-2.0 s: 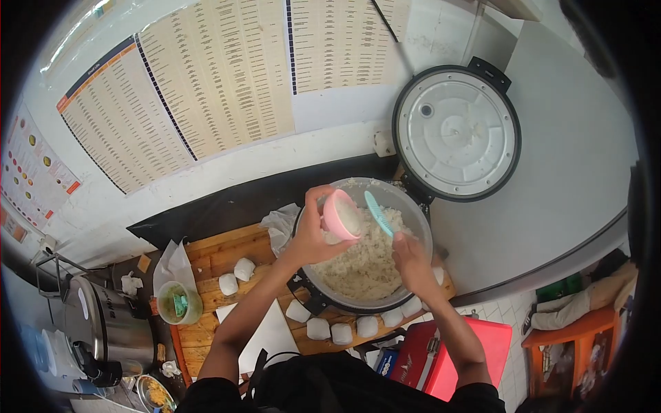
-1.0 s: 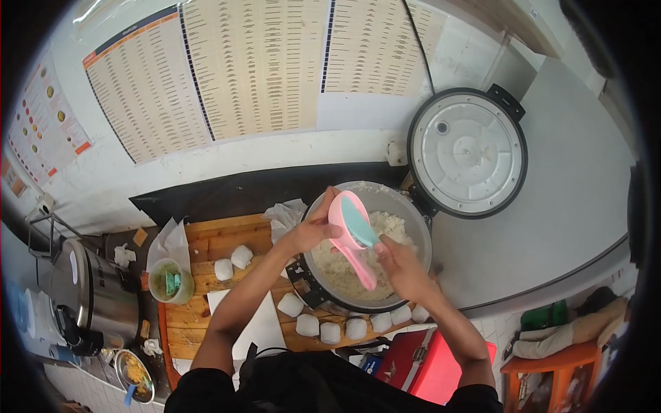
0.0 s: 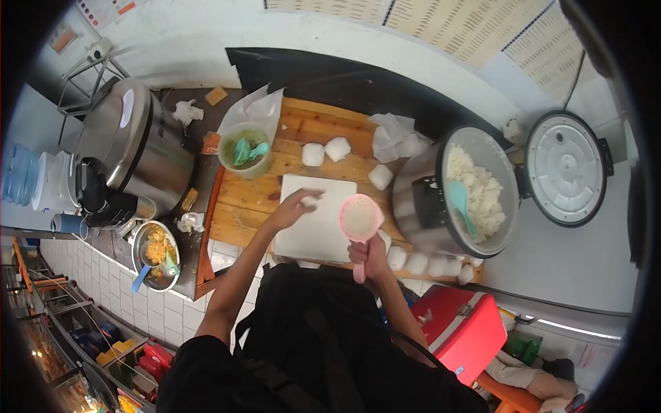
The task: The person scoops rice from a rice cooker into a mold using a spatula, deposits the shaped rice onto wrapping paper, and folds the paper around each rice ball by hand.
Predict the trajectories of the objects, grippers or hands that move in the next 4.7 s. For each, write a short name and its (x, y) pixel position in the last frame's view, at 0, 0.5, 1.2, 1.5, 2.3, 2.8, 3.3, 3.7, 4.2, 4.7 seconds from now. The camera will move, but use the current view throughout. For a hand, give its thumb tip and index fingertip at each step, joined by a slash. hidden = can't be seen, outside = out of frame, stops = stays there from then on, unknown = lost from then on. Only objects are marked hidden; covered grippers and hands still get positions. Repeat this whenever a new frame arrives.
pink rice mold with handle: (360, 222) (350, 195) (376, 176) stops
molded rice ball: (359, 218) (311, 217) (311, 217) (311, 217) hidden hidden hidden hidden hidden hidden
left hand: (315, 214)/(321, 196) (284, 253)/(286, 221) (309, 249)/(310, 235) (307, 237)/(309, 229) (283, 232)/(282, 234) (286, 191)/(290, 177) (302, 221)/(303, 221) (293, 229)/(295, 224) (291, 222)/(290, 207) (292, 235)/(293, 218)
right hand: (365, 226)/(354, 234) (348, 206)/(353, 205) (342, 235)/(344, 233) (341, 236)/(342, 232) (313, 247)/(313, 223) (310, 247)/(312, 220) (316, 232)/(315, 215) (328, 223)/(326, 222) (324, 212)/(324, 205) (329, 220)/(326, 218)

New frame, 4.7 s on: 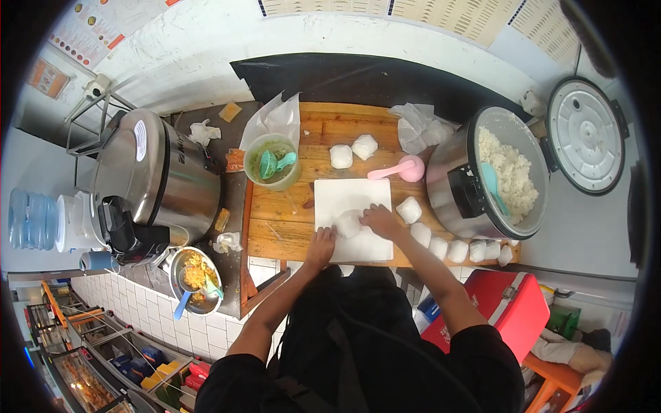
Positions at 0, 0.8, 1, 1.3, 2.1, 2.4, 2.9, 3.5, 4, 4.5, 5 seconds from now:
pink rice mold with handle: (407, 168) (407, 168) (407, 168) (407, 168) (361, 183) (390, 196) (381, 235) (376, 205) (423, 161) (488, 145) (473, 127)
teal rice spatula: (491, 182) (491, 182) (491, 182) (491, 182) (491, 182) (491, 179) (527, 169) (484, 187) (515, 172) (562, 162) (490, 202)
white wrapping paper: (349, 224) (368, 228) (381, 221) (351, 195) (319, 160) stops
molded rice ball: hidden hidden hidden hidden hidden hidden hidden hidden (501, 164) (509, 142) (516, 116)
left hand: (332, 241)/(332, 224) (366, 227)/(373, 215) (378, 220)/(384, 212) (357, 188)/(353, 190) (382, 184)/(394, 142) (417, 218)/(429, 172) (425, 219)/(418, 203) (410, 223)/(409, 193) (475, 172)/(463, 124) (534, 153)/(521, 118) (520, 141)/(513, 97)
right hand: (368, 221)/(364, 220) (379, 209)/(363, 206) (398, 202)/(379, 191) (369, 172)/(371, 175) (474, 173)/(467, 167) (498, 200)/(501, 198) (534, 185)/(534, 185) (493, 187)/(496, 193) (525, 172)/(528, 186) (568, 189)/(572, 194) (493, 201)/(497, 207)

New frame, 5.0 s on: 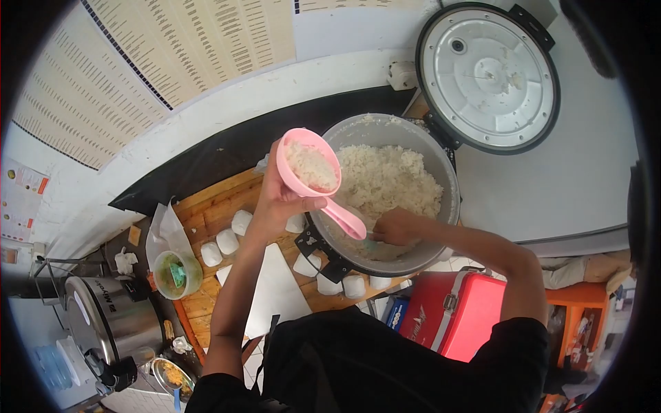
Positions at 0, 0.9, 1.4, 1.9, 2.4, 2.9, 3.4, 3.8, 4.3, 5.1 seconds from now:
pink rice mold with handle: (313, 169) (358, 178) (366, 171) (361, 176) (359, 172) (354, 176) (347, 204) (331, 282) (260, 290) (221, 214)
teal rice spatula: (370, 240) (423, 172) (382, 191) (373, 178) (396, 164) (367, 177) (382, 169) (357, 210) stops
molded rice ball: (311, 165) (368, 172) (395, 168) (381, 169) (367, 170) (356, 192) (345, 212) (311, 300) (275, 302) (246, 302)
left hand: (326, 200)/(301, 137) (382, 209)/(353, 151) (384, 205)/(374, 138) (379, 210)/(360, 143) (370, 192)/(353, 136) (376, 204)/(345, 164) (315, 221)/(332, 182) (271, 313)/(288, 269) (249, 330)/(234, 314) (264, 331)/(258, 321)
right hand: (374, 237)/(386, 235) (450, 207)/(458, 204) (392, 218)/(389, 232) (406, 202)/(401, 227) (421, 195)/(420, 205) (398, 206)/(397, 224) (412, 217)/(411, 218) (325, 288)/(308, 298) (264, 296)/(266, 291) (286, 299)/(287, 295)

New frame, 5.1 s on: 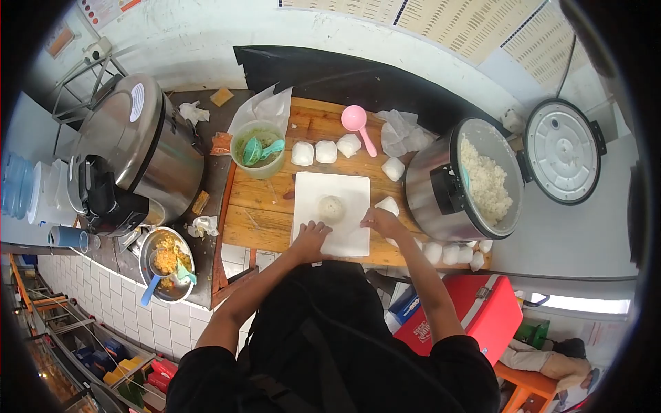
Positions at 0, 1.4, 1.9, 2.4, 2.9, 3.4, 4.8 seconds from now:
white wrapping paper: (332, 214) (325, 210) (327, 213) (325, 217) (325, 218) (326, 218) (361, 174)
left hand: (328, 247)/(331, 234) (298, 186)/(299, 174) (319, 214)/(320, 214) (311, 227)/(312, 220) (308, 219)/(304, 214) (313, 230)/(312, 221) (303, 219)/(310, 219)
right hand: (364, 227)/(365, 224) (328, 233)/(334, 208) (330, 230)/(328, 212) (344, 215)/(342, 215) (340, 212)/(340, 206) (342, 217)/(339, 212) (358, 157)/(368, 158)

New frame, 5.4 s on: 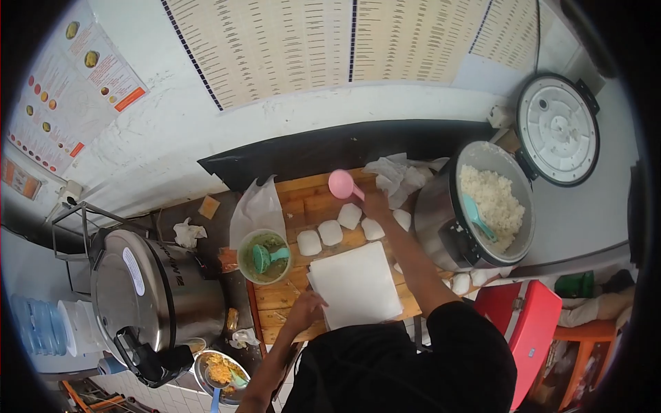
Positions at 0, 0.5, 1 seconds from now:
pink rice mold with handle: (343, 185) (315, 249) (380, 268)
left hand: (320, 306)/(324, 304) (329, 269)/(312, 246) (403, 283)/(387, 258)
right hand: (359, 200)/(364, 198) (479, 209)/(483, 202) (491, 221)/(489, 215)

